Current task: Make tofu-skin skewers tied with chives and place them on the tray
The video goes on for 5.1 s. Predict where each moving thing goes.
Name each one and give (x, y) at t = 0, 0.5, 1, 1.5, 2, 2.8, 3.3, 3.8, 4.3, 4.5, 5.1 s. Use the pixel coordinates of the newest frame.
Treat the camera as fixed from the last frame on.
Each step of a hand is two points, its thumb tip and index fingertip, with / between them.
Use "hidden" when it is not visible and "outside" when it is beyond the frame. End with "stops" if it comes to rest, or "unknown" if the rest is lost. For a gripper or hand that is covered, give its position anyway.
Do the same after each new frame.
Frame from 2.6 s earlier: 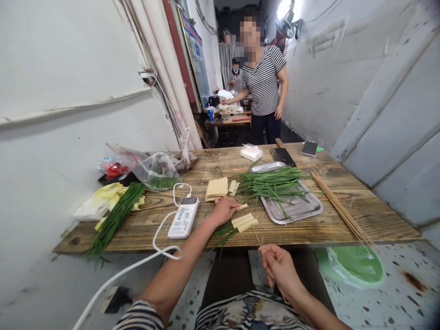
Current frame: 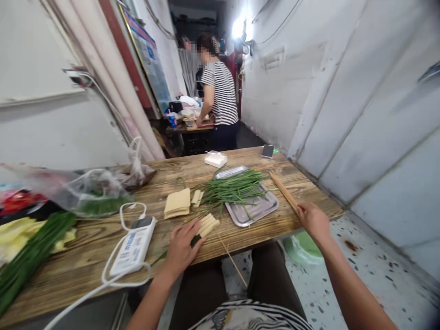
left hand: (203, 237)/(204, 223) (202, 236)/(200, 224) (201, 237)/(199, 223) (295, 211)/(299, 198) (298, 210)/(300, 198) (223, 254)/(223, 262) (204, 235)/(200, 218) (202, 234)/(200, 221) (202, 235)/(201, 222) (202, 234)/(200, 222) (197, 230)/(201, 222)

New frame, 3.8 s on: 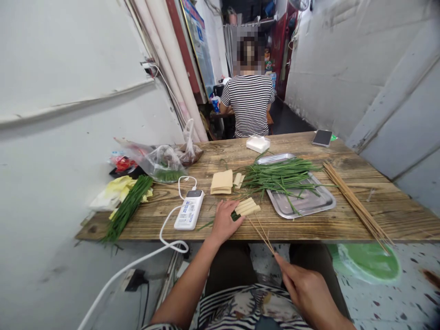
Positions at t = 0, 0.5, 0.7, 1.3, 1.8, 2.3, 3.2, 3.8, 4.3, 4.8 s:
right hand: (287, 272)/(271, 254) (286, 271)/(270, 254) (285, 270)/(270, 254) (286, 270)/(272, 254) (285, 268)/(272, 253) (285, 268)/(271, 253) (283, 269)/(270, 252) (280, 269)/(266, 251) (276, 268)/(263, 250) (275, 266)/(262, 249)

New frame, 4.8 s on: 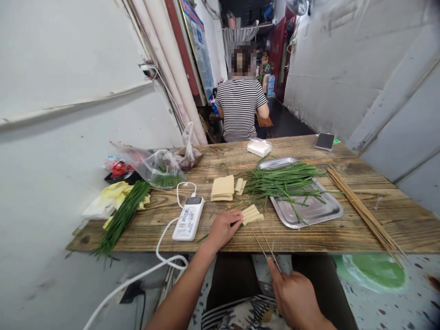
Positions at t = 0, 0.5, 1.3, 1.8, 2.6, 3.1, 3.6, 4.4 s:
bamboo skewer: (260, 246) (259, 245) (258, 244) (255, 240) (256, 238) (254, 235) (252, 231) (267, 248)
left hand: (242, 221)/(246, 218) (241, 220)/(246, 218) (241, 220)/(247, 218) (241, 220)/(246, 218) (241, 220)/(246, 217) (241, 220)/(246, 216) (241, 220)/(245, 216) (240, 225)/(235, 205)
right hand: (281, 281)/(267, 262) (279, 279)/(267, 259) (274, 271)/(265, 259) (269, 264)/(264, 264) (272, 262)/(263, 260) (262, 253)/(260, 258) (259, 245)/(256, 247) (279, 257)/(276, 262)

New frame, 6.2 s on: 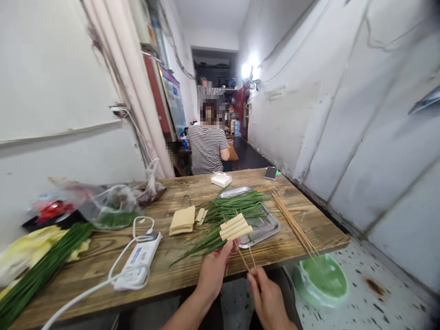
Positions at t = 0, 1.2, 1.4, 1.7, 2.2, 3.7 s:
skewered tofu-skin and chive rolls: (235, 228) (292, 194) stops
small tofu-skin sheet: (201, 215) (201, 215) (201, 215) (203, 214) (204, 213) (204, 246)
left hand: (232, 241)/(236, 238) (216, 252)/(222, 245) (203, 240)/(209, 235) (202, 209)/(198, 214) (203, 213)/(199, 213) (198, 263)/(198, 261)

